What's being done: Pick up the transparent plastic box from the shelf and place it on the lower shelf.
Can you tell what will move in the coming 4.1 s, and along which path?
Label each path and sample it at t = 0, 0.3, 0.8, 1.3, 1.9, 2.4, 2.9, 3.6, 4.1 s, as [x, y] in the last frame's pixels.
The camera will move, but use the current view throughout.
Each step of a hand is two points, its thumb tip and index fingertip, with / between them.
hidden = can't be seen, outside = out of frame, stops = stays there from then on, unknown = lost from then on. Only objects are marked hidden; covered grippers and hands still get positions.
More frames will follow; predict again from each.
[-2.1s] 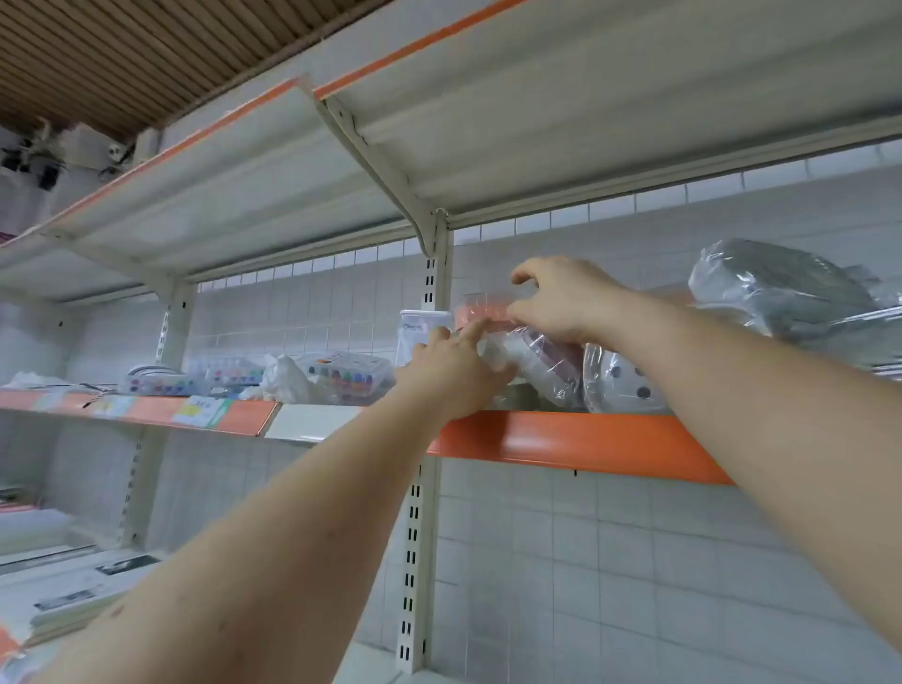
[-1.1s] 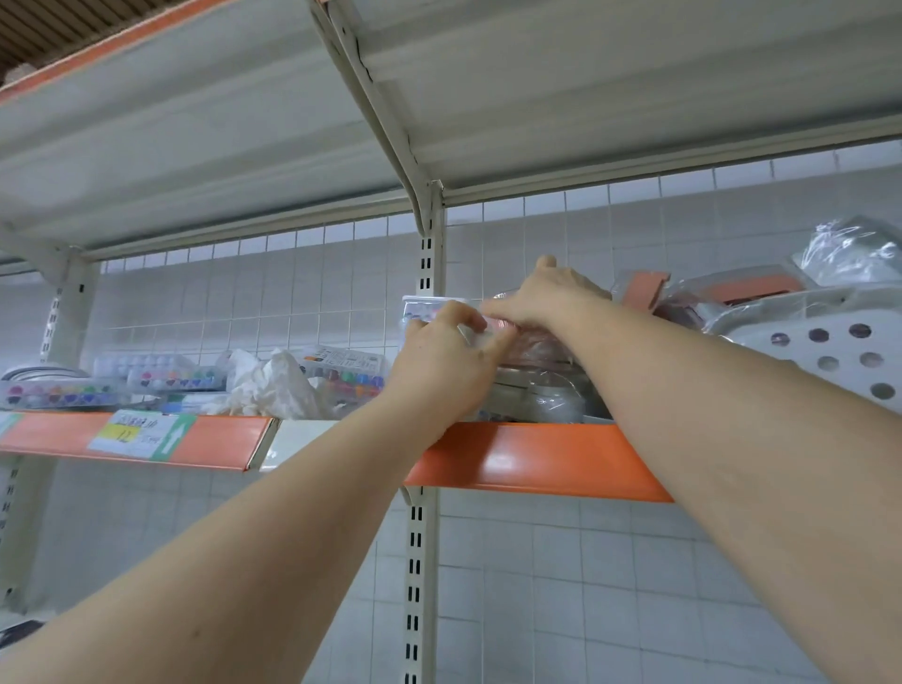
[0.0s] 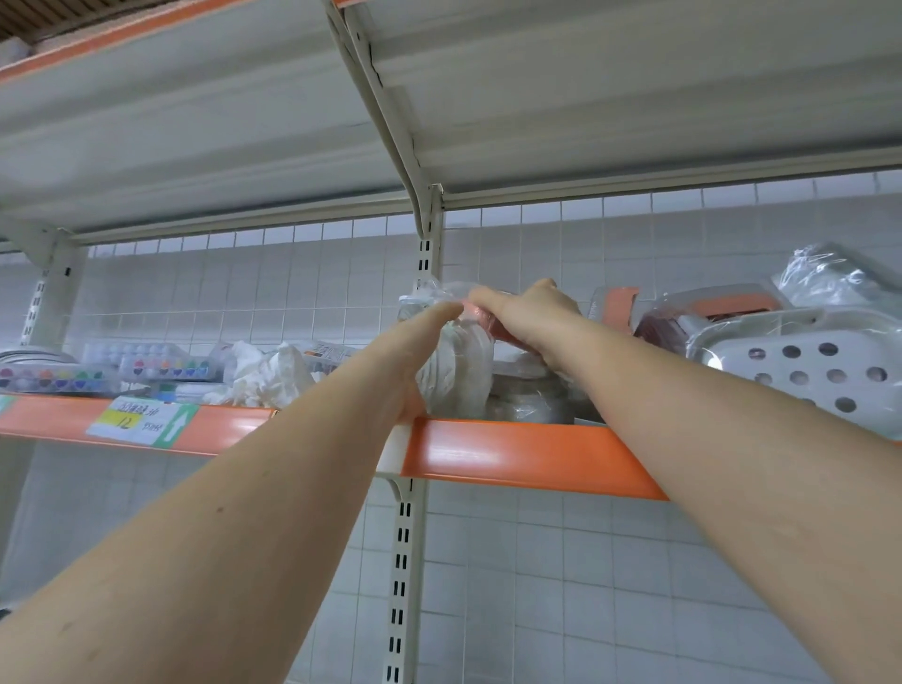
pale green soap box in clear wrap: [451, 355] [443, 324] [530, 291] outside hidden hidden hidden hidden hidden
pink soap box with clear lid: [493, 317] [491, 283] [648, 258] hidden hidden hidden hidden hidden hidden
left hand: [471, 318]/[460, 349] [473, 297]/[411, 296] [576, 287]/[506, 244] outside unknown
right hand: [463, 284]/[522, 297] [481, 271]/[534, 253] [617, 253]/[702, 188] unknown

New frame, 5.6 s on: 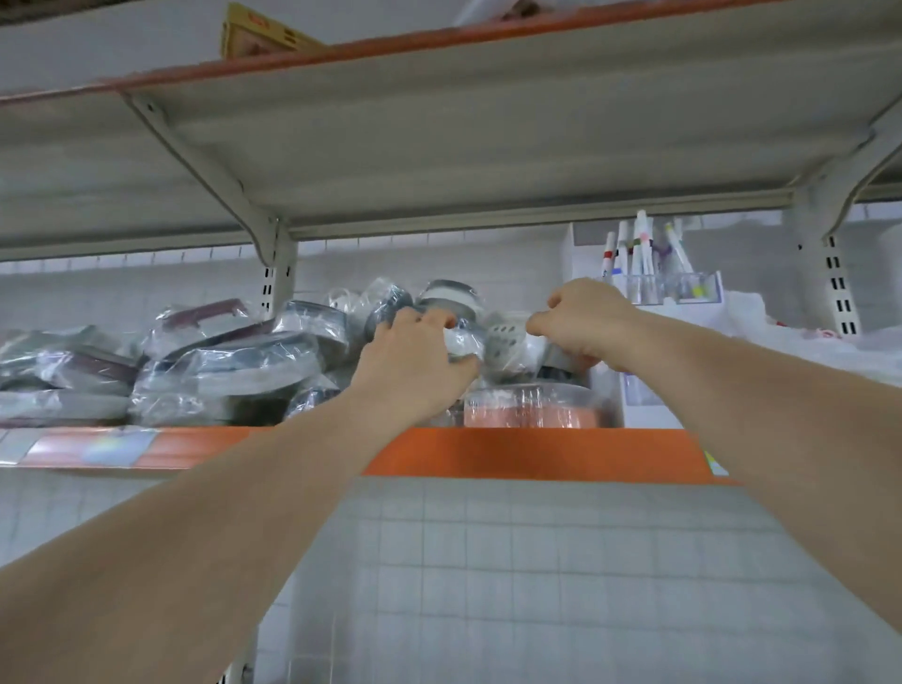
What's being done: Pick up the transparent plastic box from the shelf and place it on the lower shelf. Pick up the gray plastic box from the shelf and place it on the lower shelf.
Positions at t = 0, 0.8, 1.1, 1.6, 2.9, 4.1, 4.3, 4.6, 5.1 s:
blue-gray soap box in clear wrap: [448, 307] [442, 311] [438, 317] [425, 327] outside outside stops
gray-green soap box in clear wrap: [519, 348] [506, 333] [507, 345] [511, 355] outside outside stops
pink soap box with clear lid: [530, 408] [530, 408] [530, 408] [530, 408] [530, 408] [530, 408] [530, 408] [520, 407] [503, 407]
left hand: [475, 352]/[452, 314] [478, 328]/[437, 294] [458, 292]/[432, 282] [440, 318]/[396, 291] outside outside outside [608, 370]/[578, 318] [434, 370]/[417, 331]
right hand: [527, 324]/[544, 331] [489, 330]/[507, 284] [501, 361]/[518, 325] [474, 338]/[509, 349] outside unknown

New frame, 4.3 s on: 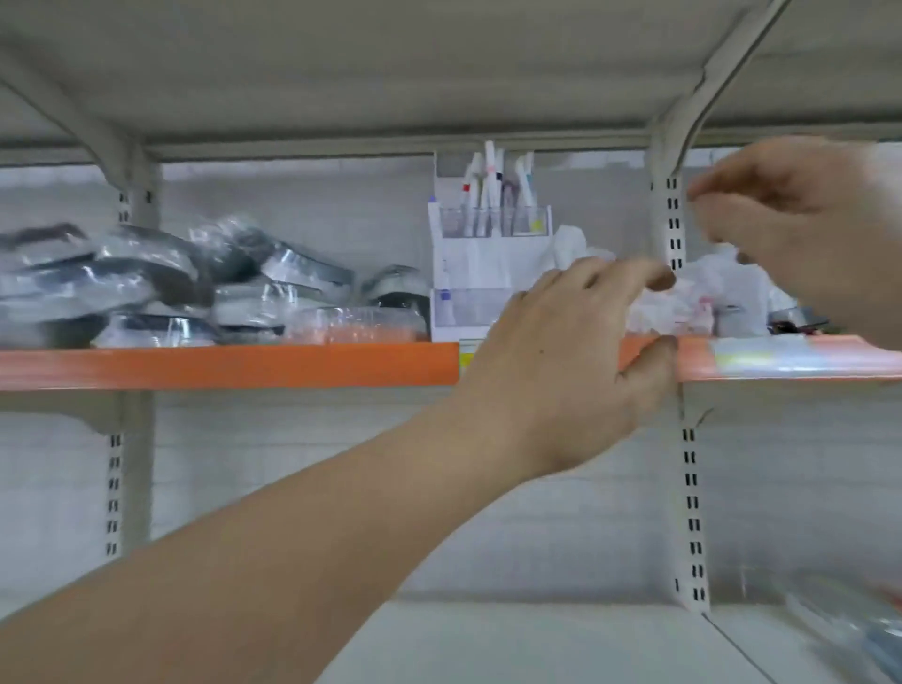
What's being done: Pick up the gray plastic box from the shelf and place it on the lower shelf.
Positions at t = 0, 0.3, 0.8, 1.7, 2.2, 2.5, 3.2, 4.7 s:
pale green and white soap box in clear wrap: [265, 303] [265, 303] [265, 303] [280, 306] [228, 310] [211, 278] [210, 296] outside
pink soap box with clear lid: [355, 326] [345, 327] [328, 330] [375, 327] [388, 285] [381, 267] [436, 262] outside
left hand: [676, 339]/[676, 270] [310, 278]/[315, 233] [241, 292]/[236, 256] [292, 293]/[282, 274] [268, 313]/[263, 286] [256, 280]/[268, 247] [260, 302]/[273, 244] outside
right hand: [669, 202]/[654, 207] [364, 218]/[360, 223] [264, 324]/[319, 303] [298, 312]/[320, 312] [294, 257]/[344, 265] [289, 230]/[333, 252] [321, 222]/[371, 207] outside

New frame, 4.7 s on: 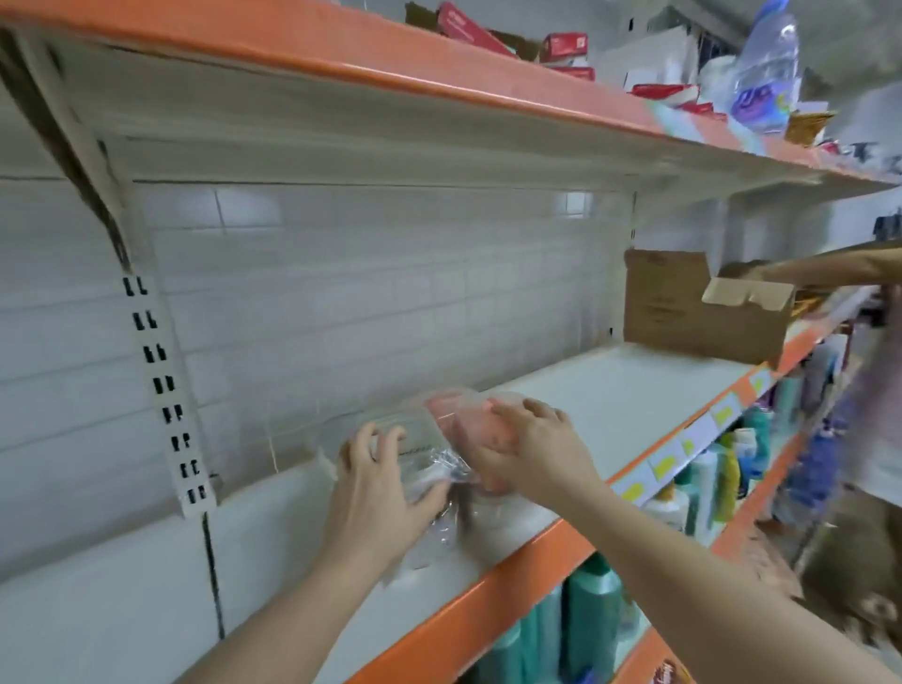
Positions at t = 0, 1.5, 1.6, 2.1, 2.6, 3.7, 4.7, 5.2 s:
pale green and white soap box in clear wrap: [395, 448] [491, 395] stops
pink soap box with clear lid: [476, 430] hidden hidden hidden hidden hidden [568, 409] [568, 409]
gray ribbed soap box in clear wrap: hidden hidden hidden hidden hidden hidden [284, 524] [318, 473]
blue-gray and white soap box in clear wrap: hidden hidden hidden hidden hidden hidden [391, 445] [431, 410]

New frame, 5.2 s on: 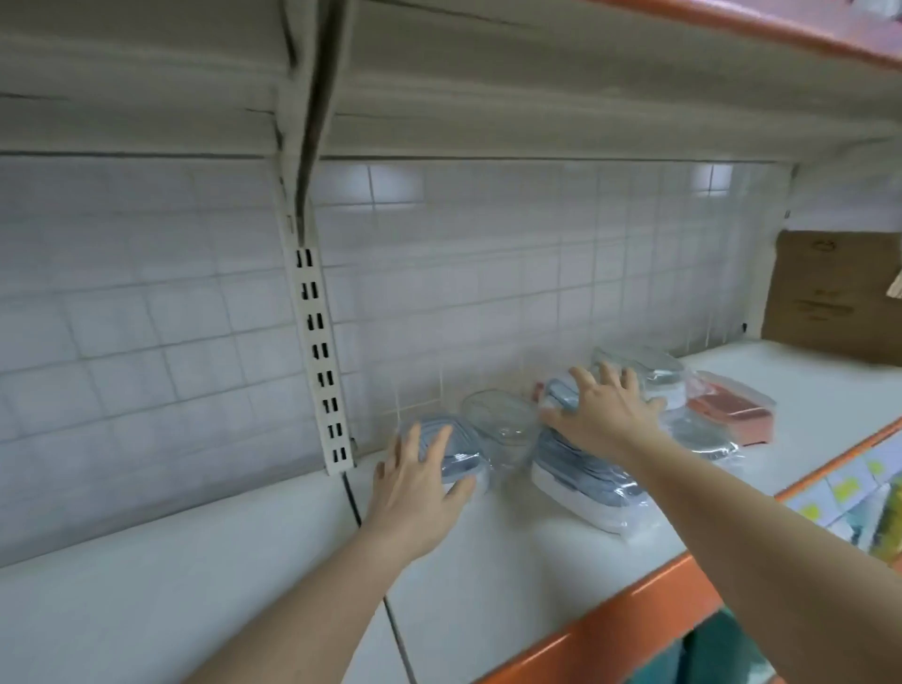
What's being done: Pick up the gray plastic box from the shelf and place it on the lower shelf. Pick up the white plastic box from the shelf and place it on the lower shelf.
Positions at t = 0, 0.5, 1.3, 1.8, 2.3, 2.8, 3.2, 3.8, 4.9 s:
blue-gray and white soap box in clear wrap: [571, 399] hidden hidden hidden hidden [593, 414] stops
dark gray and white soap box in clear wrap: hidden hidden hidden hidden hidden hidden hidden [415, 451] [443, 417]
left hand: [471, 465]/[446, 413] outside unknown
right hand: [543, 401]/[570, 367] [33, 515]/[129, 386] unknown

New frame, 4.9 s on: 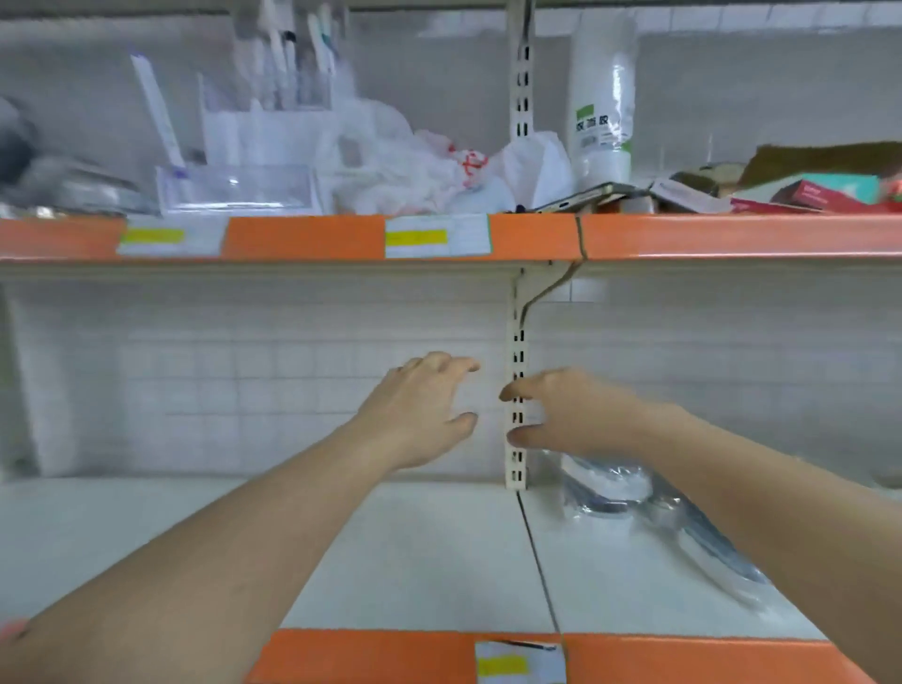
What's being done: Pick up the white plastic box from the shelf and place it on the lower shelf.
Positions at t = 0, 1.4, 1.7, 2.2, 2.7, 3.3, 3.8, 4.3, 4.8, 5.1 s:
whitish green soap box in clear wrap: hidden outside outside outside outside [489, 410] [828, 430] outside outside outside
left hand: [478, 403]/[481, 349] outside outside outside outside [506, 373]/[497, 375] [819, 365]/[798, 404] outside outside [702, 398]/[687, 407]
right hand: [499, 431]/[490, 388] outside outside outside outside outside outside outside outside [765, 428]/[743, 424]

